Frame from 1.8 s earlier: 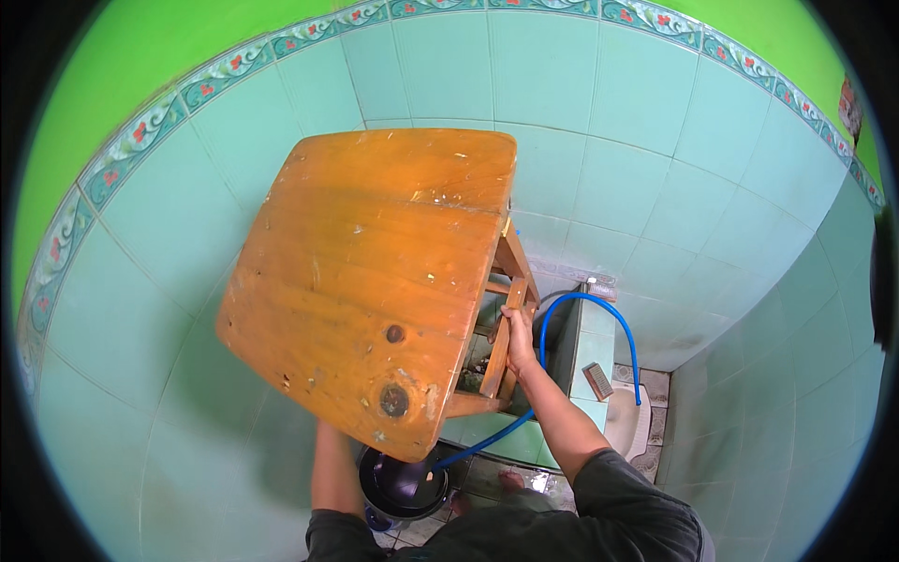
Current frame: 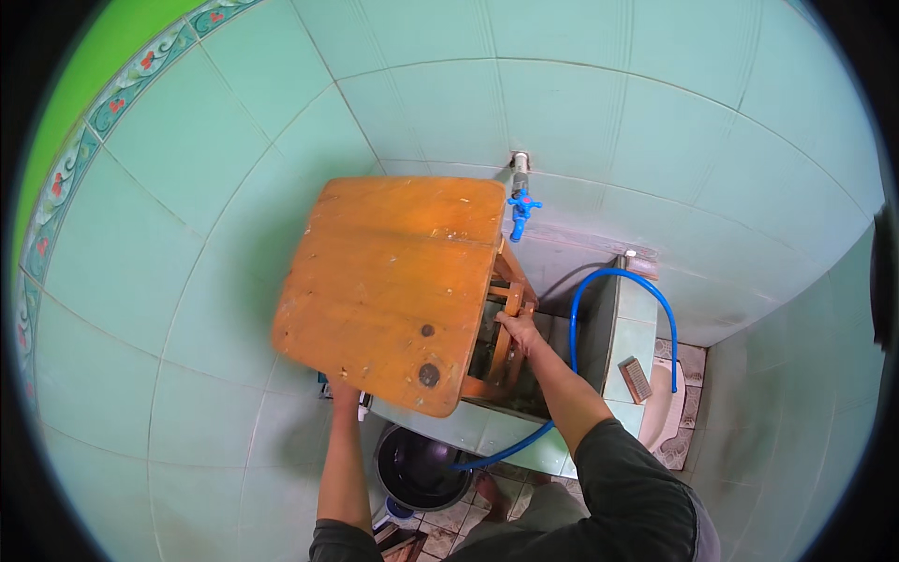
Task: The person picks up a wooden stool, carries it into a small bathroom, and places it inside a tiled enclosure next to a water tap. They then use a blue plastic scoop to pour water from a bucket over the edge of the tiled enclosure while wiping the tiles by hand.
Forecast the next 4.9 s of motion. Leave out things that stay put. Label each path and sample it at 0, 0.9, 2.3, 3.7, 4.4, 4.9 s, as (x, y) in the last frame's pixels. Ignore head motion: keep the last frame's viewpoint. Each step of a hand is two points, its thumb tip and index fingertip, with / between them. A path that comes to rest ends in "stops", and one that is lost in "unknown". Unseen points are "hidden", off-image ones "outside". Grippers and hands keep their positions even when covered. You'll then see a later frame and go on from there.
wooden stool: (400, 288) (426, 288) (443, 298) (471, 307) (479, 309) (479, 309)
left hand: (364, 356)/(351, 342) (388, 342)/(374, 333) (360, 335)/(368, 325) (429, 431)/(436, 432) (424, 516)/(427, 523) (432, 524)/(433, 524)
right hand: (497, 315)/(502, 313) (503, 310)/(507, 301) (534, 294)/(518, 300) (538, 293)/(526, 302) (556, 324)/(559, 325) (583, 472)/(581, 469)

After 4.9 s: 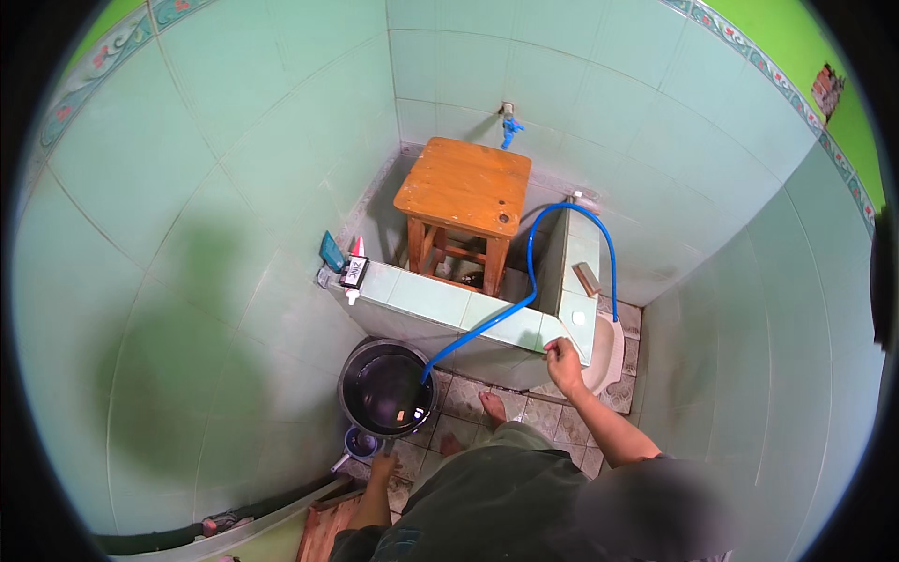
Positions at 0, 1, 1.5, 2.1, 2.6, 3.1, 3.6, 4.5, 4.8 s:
small white soap piece: (577, 318) (577, 318) (577, 318) (572, 313) (571, 314) hidden hidden (600, 199) (596, 200)
left hand: (396, 451)/(396, 454) (497, 328)/(492, 309) (478, 378)/(472, 368) (461, 423)/(454, 421) (450, 431)/(444, 430) (439, 439)/(434, 439) (437, 441)/(432, 442) (440, 460)/(435, 467) (456, 456)/(451, 464)
right hand: (550, 351)/(548, 349) (583, 454)/(585, 452) (571, 321)/(577, 307) (565, 323)/(571, 311) (566, 322)/(573, 310) (567, 324)/(574, 312) (583, 315)/(590, 312) (588, 204)/(588, 200) (584, 202)/(581, 198)

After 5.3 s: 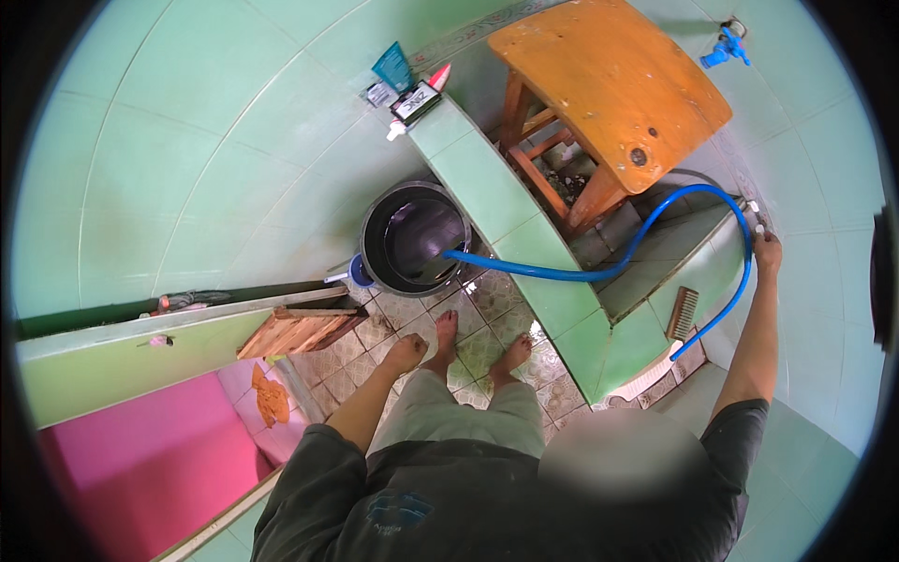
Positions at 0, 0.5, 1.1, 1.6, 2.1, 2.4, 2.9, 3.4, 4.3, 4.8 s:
blue plastic scoop: (361, 271) (361, 271) (361, 271) (364, 277) (370, 280) (364, 302) (390, 333) (542, 320) (561, 306) (544, 319)
wooden scrub brush: (683, 313) (683, 313) (683, 313) (683, 313) (683, 313) (683, 313) (683, 313) (683, 313) (682, 300) (611, 350)
left hand: (427, 344)/(421, 345) (403, 355)/(397, 356) (355, 294)/(350, 290) (359, 282)/(349, 273) (361, 288)/(351, 292) (353, 312)/(344, 318) (363, 369)/(362, 367) (500, 373)/(485, 351) (526, 364)/(502, 345) (505, 372)/(483, 351)
right hand: (756, 232)/(761, 231) (760, 232)/(772, 236) (603, 350)/(614, 343) (607, 353)/(618, 344) (600, 347)/(607, 339) (590, 336)/(591, 332) (496, 341)/(498, 339) (580, 320)/(565, 312) (670, 302)/(692, 301) (592, 350)/(608, 325)

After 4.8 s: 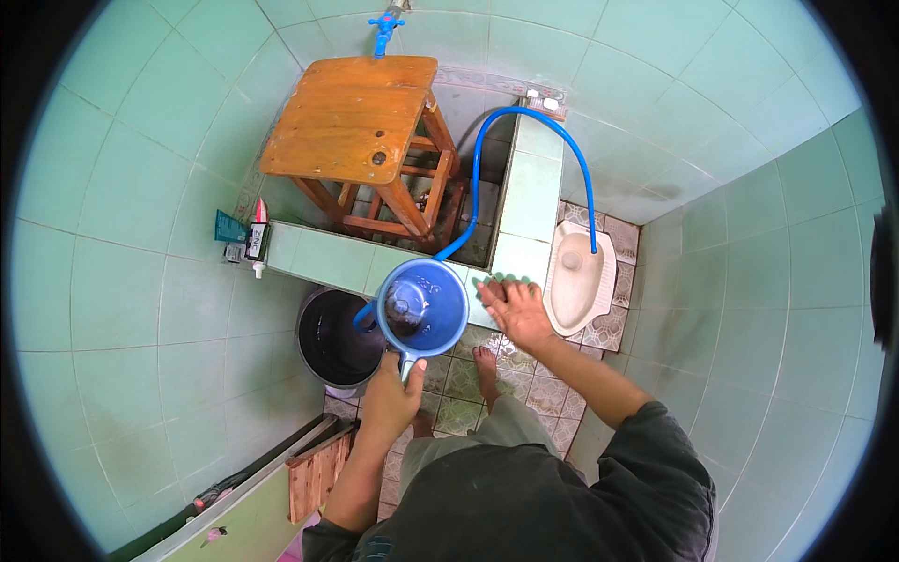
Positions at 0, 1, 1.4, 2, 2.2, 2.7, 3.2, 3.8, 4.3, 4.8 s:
blue plastic scoop: (423, 308) (490, 204) (493, 190) (435, 277) (405, 302) (383, 299) (321, 289) (279, 309) (269, 339) (283, 340)
wooden scrub brush: (503, 287) (540, 165) hidden hidden hidden hidden hidden hidden hidden hidden
blue hose: (476, 157) (476, 157) (476, 157) (476, 157) (476, 157) (476, 157) (476, 157) (476, 157) (469, 175) (466, 162)
left hand: (420, 362)/(401, 362) (492, 257)/(470, 256) (495, 238)/(473, 236) (427, 333)/(406, 324) (400, 357)/(382, 348) (382, 354)/(363, 347) (327, 341)/(313, 338) (288, 358)/(280, 361) (282, 384)/(275, 385) (291, 385)/(286, 386)
right hand: (495, 300)/(488, 273) (522, 185)/(527, 161) (526, 181)/(531, 156) (458, 304)/(460, 275) (503, 289)/(511, 261) (474, 292)/(482, 262) (440, 301)/(444, 272) (362, 256)/(359, 226) (353, 277)/(353, 256) (359, 280)/(367, 249)

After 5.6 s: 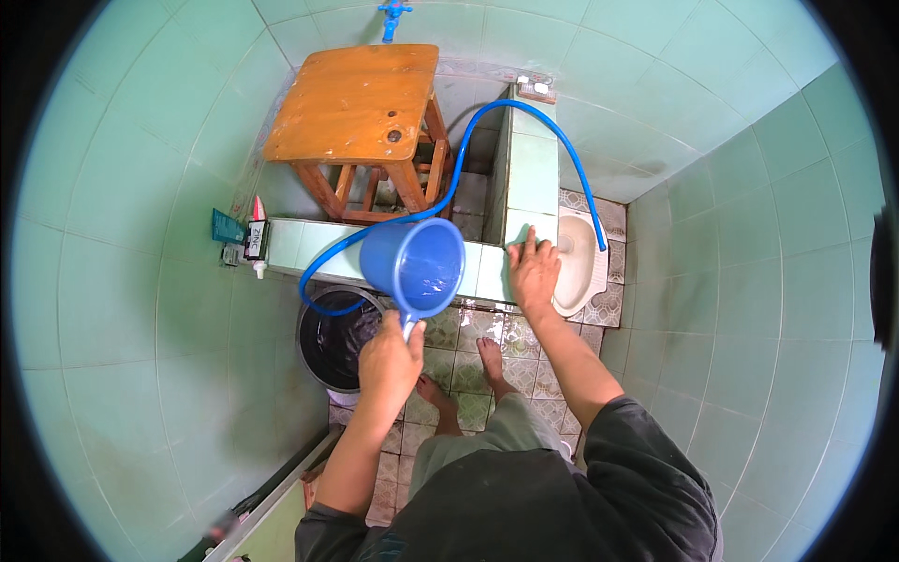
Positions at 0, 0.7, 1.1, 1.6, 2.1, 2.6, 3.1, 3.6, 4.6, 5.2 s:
blue plastic scoop: (416, 266) (483, 200) (488, 187) (474, 219) (431, 255) (406, 278) (370, 319) (378, 334) (314, 357) (287, 372)
wooden scrub brush: hidden hidden hidden hidden hidden hidden hidden hidden (310, 237) (279, 248)
left hand: (419, 324)/(400, 322) (485, 256)/(465, 251) (492, 241)/(472, 237) (481, 278)/(457, 277) (447, 317)/(423, 315) (420, 339)/(397, 341) (390, 375)/(369, 376) (398, 389)/(379, 391) (341, 404)/(328, 407) (309, 414)/(299, 417)
right hand: (508, 253)/(529, 230) (516, 216)/(520, 186) (515, 215)/(524, 191) (512, 169)/(517, 144) (466, 261)/(472, 235) (527, 245)/(540, 216) (522, 228)/(533, 200) (517, 151)/(528, 129) (305, 241)/(312, 227) (320, 228)/(327, 214)

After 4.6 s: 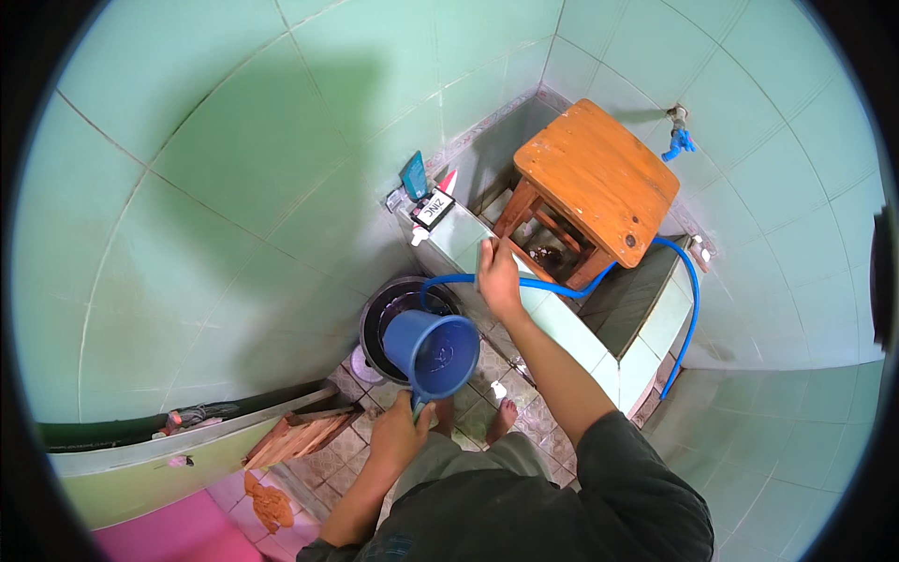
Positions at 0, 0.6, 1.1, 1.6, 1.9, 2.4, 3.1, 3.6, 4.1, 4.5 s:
blue plastic scoop: (433, 353) (391, 344) (403, 339) (428, 339) (436, 339) (403, 350) (387, 346) (388, 344) (407, 328) (420, 333)
wooden scrub brush: (494, 249) (454, 231) stops
blue hose: (604, 275) (604, 275) (604, 275) (616, 271) (603, 274) (583, 278) (560, 293) stops
left hand: (433, 407)/(413, 401) (390, 396)/(373, 389) (396, 391)/(380, 386) (428, 391)/(410, 388) (434, 392)/(418, 387) (404, 402)/(389, 402) (388, 397)/(374, 396) (390, 394)/(377, 393) (395, 379)/(380, 377) (400, 389)/(387, 388)
right hand: (484, 246)/(493, 238) (498, 243)/(510, 236) (685, 351)/(706, 349) (684, 325)/(690, 317) (639, 273)/(641, 271) (545, 298)/(557, 279) (507, 269)/(504, 255) (502, 279)/(515, 250) (595, 381)/(614, 359) (655, 402)/(673, 400)

